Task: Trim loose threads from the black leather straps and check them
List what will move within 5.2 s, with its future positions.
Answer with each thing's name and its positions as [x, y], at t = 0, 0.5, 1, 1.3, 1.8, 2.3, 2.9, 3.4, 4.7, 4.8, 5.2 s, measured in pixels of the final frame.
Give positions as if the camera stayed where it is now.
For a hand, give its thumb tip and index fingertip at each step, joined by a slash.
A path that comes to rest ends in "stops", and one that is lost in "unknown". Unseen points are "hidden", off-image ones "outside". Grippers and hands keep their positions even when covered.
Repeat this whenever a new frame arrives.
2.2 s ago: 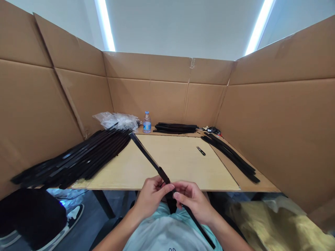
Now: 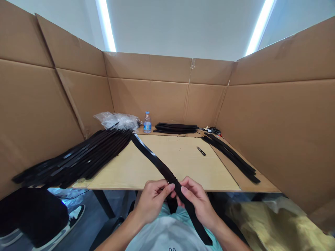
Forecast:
black leather strap: [172, 179] [175, 183] [173, 179] [172, 185] [172, 180] [178, 183] [177, 182] [177, 183] [171, 185] [173, 185] [175, 182]
left hand: [176, 186]/[173, 200] [179, 191]/[177, 200] [175, 183]/[171, 198] [182, 195]/[181, 197] [176, 185]/[172, 198] [179, 192]/[182, 199] [179, 187]/[177, 195] [179, 186]/[176, 195] [180, 194]/[176, 187] [180, 193]/[177, 187] [179, 188]/[174, 193]
right hand: [180, 188]/[180, 192] [170, 199]/[179, 194] [177, 192]/[179, 189] [172, 203]/[173, 189] [181, 188]/[180, 193] [172, 203]/[171, 195] [179, 183]/[176, 196] [180, 185]/[175, 199] [173, 203]/[169, 187] [172, 203]/[172, 192] [178, 190]/[182, 192]

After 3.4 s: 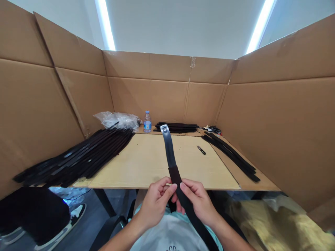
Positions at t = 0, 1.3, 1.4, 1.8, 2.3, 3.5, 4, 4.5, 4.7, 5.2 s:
black leather strap: [177, 182] [172, 183] [173, 183] [175, 181] [177, 183] [170, 183] [173, 180] [171, 182] [172, 180] [169, 183]
left hand: [179, 185]/[177, 193] [181, 193]/[176, 185] [181, 192]/[177, 186] [179, 187]/[175, 191] [182, 187]/[182, 190] [179, 194]/[177, 185] [174, 185]/[165, 190] [178, 190]/[174, 186] [176, 186]/[168, 191] [181, 201]/[176, 187]
right hand: [180, 183]/[175, 197] [174, 201]/[170, 185] [172, 201]/[172, 191] [179, 189]/[182, 190] [181, 180]/[181, 200] [175, 200]/[179, 198] [181, 185]/[186, 195] [174, 197]/[179, 195] [180, 190]/[186, 193] [175, 209]/[176, 200]

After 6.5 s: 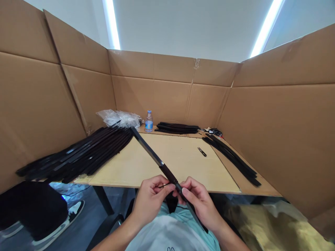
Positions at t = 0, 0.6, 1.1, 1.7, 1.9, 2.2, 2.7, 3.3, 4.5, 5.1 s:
black leather strap: [172, 178] [174, 181] [173, 183] [176, 182] [177, 182] [178, 183] [178, 184] [178, 184] [171, 185] [169, 179]
left hand: [178, 188]/[174, 189] [176, 187]/[168, 195] [180, 194]/[176, 193] [184, 194]/[174, 199] [183, 190]/[176, 195] [185, 191]/[185, 194] [182, 190]/[178, 196] [183, 190]/[174, 199] [173, 194]/[176, 189] [169, 177]/[157, 189]
right hand: [182, 190]/[180, 192] [179, 193]/[183, 197] [174, 206]/[181, 197] [181, 186]/[175, 194] [182, 184]/[176, 199] [182, 183]/[179, 199] [183, 181]/[182, 202] [183, 180]/[178, 200] [176, 209]/[183, 198] [178, 194]/[174, 192]

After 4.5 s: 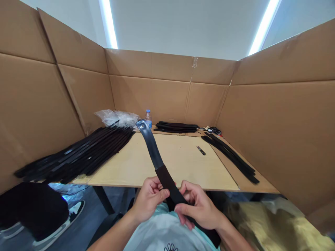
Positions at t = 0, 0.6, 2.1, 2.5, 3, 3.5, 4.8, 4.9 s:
black leather strap: [169, 184] [167, 178] [166, 180] [170, 178] [172, 178] [172, 181] [177, 185] [177, 185]
left hand: [171, 192]/[174, 188] [167, 176]/[156, 188] [176, 188]/[164, 193] [176, 187]/[170, 196] [174, 183]/[169, 198] [178, 189]/[177, 193] [183, 194]/[185, 200] [182, 193]/[182, 201]
right hand: [174, 207]/[182, 196] [176, 192]/[173, 191] [175, 197]/[171, 188] [172, 202]/[179, 196] [178, 188]/[185, 195] [172, 198]/[174, 195] [180, 184]/[180, 199] [180, 183]/[181, 199]

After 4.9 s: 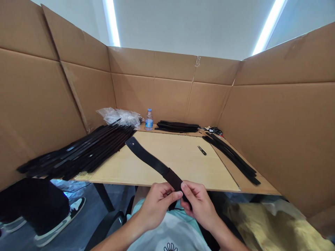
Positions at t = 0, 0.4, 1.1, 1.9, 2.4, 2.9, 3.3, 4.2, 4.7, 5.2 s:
black leather strap: [178, 184] [177, 180] [176, 182] [173, 178] [174, 180] [174, 178] [173, 180] [177, 183] [171, 183] [175, 181]
left hand: [183, 192]/[183, 200] [181, 185]/[175, 199] [183, 193]/[185, 201] [181, 189]/[172, 196] [180, 190]/[173, 203] [178, 186]/[176, 201] [181, 195]/[184, 194] [180, 192]/[182, 200] [183, 196]/[182, 195] [183, 192]/[183, 200]
right hand: [181, 183]/[182, 199] [183, 181]/[177, 199] [174, 206]/[172, 197] [178, 191]/[170, 183] [174, 200]/[176, 193] [183, 186]/[185, 194] [176, 208]/[171, 183] [182, 185]/[178, 207] [175, 200]/[172, 175] [179, 190]/[171, 190]

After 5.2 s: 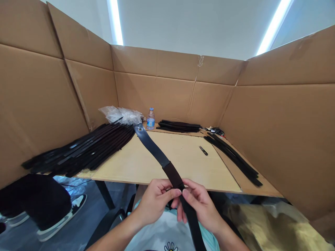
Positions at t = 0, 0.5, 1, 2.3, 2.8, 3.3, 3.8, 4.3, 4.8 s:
left hand: [185, 191]/[185, 200] [188, 193]/[191, 197] [185, 191]/[185, 193] [184, 188]/[184, 204] [178, 182]/[178, 195] [184, 189]/[185, 194] [185, 189]/[179, 204] [184, 183]/[183, 195] [182, 187]/[183, 185]
right hand: [181, 190]/[172, 189] [184, 182]/[184, 200] [184, 189]/[175, 180] [183, 183]/[176, 197] [182, 189]/[173, 185] [176, 202]/[174, 192] [184, 182]/[178, 194] [183, 177]/[180, 196] [176, 195]/[175, 174]

